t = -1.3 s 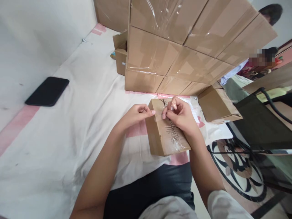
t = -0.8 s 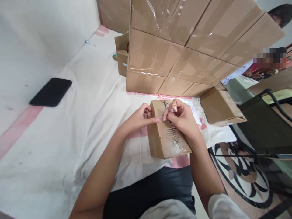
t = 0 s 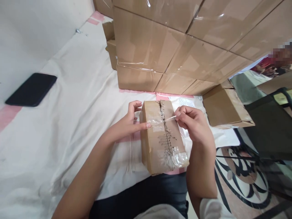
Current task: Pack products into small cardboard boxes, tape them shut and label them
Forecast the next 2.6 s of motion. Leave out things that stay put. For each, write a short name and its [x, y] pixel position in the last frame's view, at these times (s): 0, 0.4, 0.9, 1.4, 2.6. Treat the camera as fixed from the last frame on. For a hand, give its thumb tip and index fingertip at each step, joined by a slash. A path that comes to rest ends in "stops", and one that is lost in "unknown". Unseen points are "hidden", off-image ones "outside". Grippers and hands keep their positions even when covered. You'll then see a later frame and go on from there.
cardboard box with black scribbles: [163, 137] [166, 139] [167, 137] [170, 133] [170, 138]
strip of clear tape: [163, 121] [167, 120] [166, 116] [170, 118] [167, 120]
left hand: [150, 124]/[143, 106] [150, 126]/[144, 105] [152, 127]/[146, 105] [154, 126]/[149, 106] [155, 125]/[145, 106]
right hand: [176, 114]/[186, 122] [180, 114]/[185, 117] [185, 105]/[182, 106] [184, 106]/[180, 108] [184, 117]/[189, 123]

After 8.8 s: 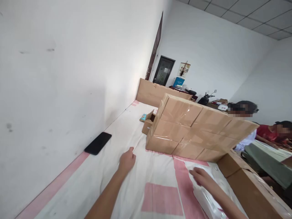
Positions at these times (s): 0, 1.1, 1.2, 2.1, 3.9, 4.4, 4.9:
small plain cardboard box: [148, 123] [148, 123] [148, 123] [148, 123] [127, 129] [173, 172] [189, 180]
blue snack packet: [143, 117] [143, 117] [143, 117] [140, 128] hidden hidden [137, 162]
right hand: [190, 171]/[198, 177] [133, 138]/[134, 144] [136, 138]/[135, 144] [141, 136]/[141, 140] [121, 139]/[118, 140] [185, 208]/[179, 201] [208, 207]/[196, 200]

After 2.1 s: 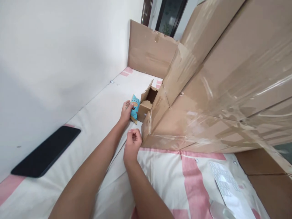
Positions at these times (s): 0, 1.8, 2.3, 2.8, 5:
small plain cardboard box: [147, 103] [89, 132] outside outside outside
blue snack packet: [135, 109] hidden hidden [112, 217] hidden
right hand: [130, 132]/[130, 137] [70, 159]/[66, 158] outside outside outside

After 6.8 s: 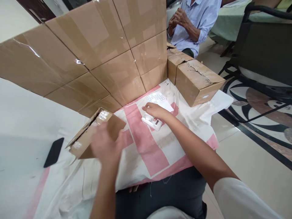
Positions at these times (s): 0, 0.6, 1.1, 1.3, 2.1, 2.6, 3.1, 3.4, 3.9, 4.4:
white tape dispenser: [152, 122] [150, 121] [148, 121] [149, 121] [145, 120] [137, 119] stops
left hand: [124, 130]/[108, 121] [159, 124]/[144, 111] [158, 122]/[141, 112] [157, 122]/[141, 112] [153, 122]/[139, 113] [144, 120]/[129, 114] [143, 120]/[129, 114] [143, 121]/[130, 114] [144, 121]/[132, 113] [144, 121]/[133, 114]

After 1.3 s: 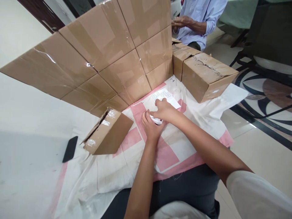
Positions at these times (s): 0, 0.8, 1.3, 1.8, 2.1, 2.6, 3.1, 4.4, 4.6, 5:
white tape dispenser: [156, 119] [152, 118] [144, 118] stops
strip of clear tape: hidden hidden [153, 115] [155, 117] [155, 118] [154, 117] [151, 118] [150, 118] [148, 117] [145, 118]
left hand: [164, 120]/[148, 110] [160, 120]/[146, 112] [152, 118]/[137, 113] [150, 119]/[136, 113] [150, 119]/[137, 112] [151, 120]/[139, 112] [151, 119]/[140, 112] [151, 119]/[138, 111] [152, 119]/[138, 111] [143, 120]/[144, 118]
right hand: [152, 113]/[156, 107] [158, 117]/[153, 111] [162, 114]/[157, 112] [163, 117]/[165, 117] [164, 120]/[167, 121] [161, 117]/[164, 118] [154, 117]/[161, 110] [153, 115]/[159, 110] [150, 114]/[159, 111] [146, 117]/[157, 114]

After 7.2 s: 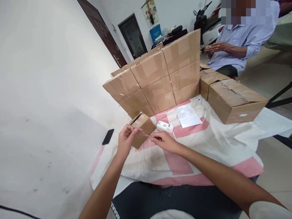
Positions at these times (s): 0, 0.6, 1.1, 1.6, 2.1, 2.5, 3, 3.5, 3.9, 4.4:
small plain cardboard box: [142, 129] [142, 129] [142, 129] [142, 129] [140, 130] [140, 132] [141, 134] [140, 144] [141, 149] [141, 151]
strip of clear tape: [146, 135] [143, 135] [120, 132] [125, 127] [132, 129] [132, 134] [131, 135] [124, 140] [121, 145] [131, 151]
left hand: [138, 128]/[133, 133] [132, 128]/[128, 134] [116, 124]/[114, 129] [125, 123]/[119, 124] [133, 126]/[127, 126] [134, 131]/[129, 130] [132, 132]/[128, 131] [126, 133]/[122, 132] [120, 141]/[115, 137] [132, 149]/[126, 141]
right hand: [150, 139]/[153, 144] [152, 139]/[156, 145] [156, 138]/[160, 142] [162, 129]/[163, 130] [158, 129]/[157, 125] [149, 131]/[147, 117] [149, 136]/[149, 115] [150, 141]/[149, 117] [151, 146]/[148, 122] [150, 146]/[148, 124]

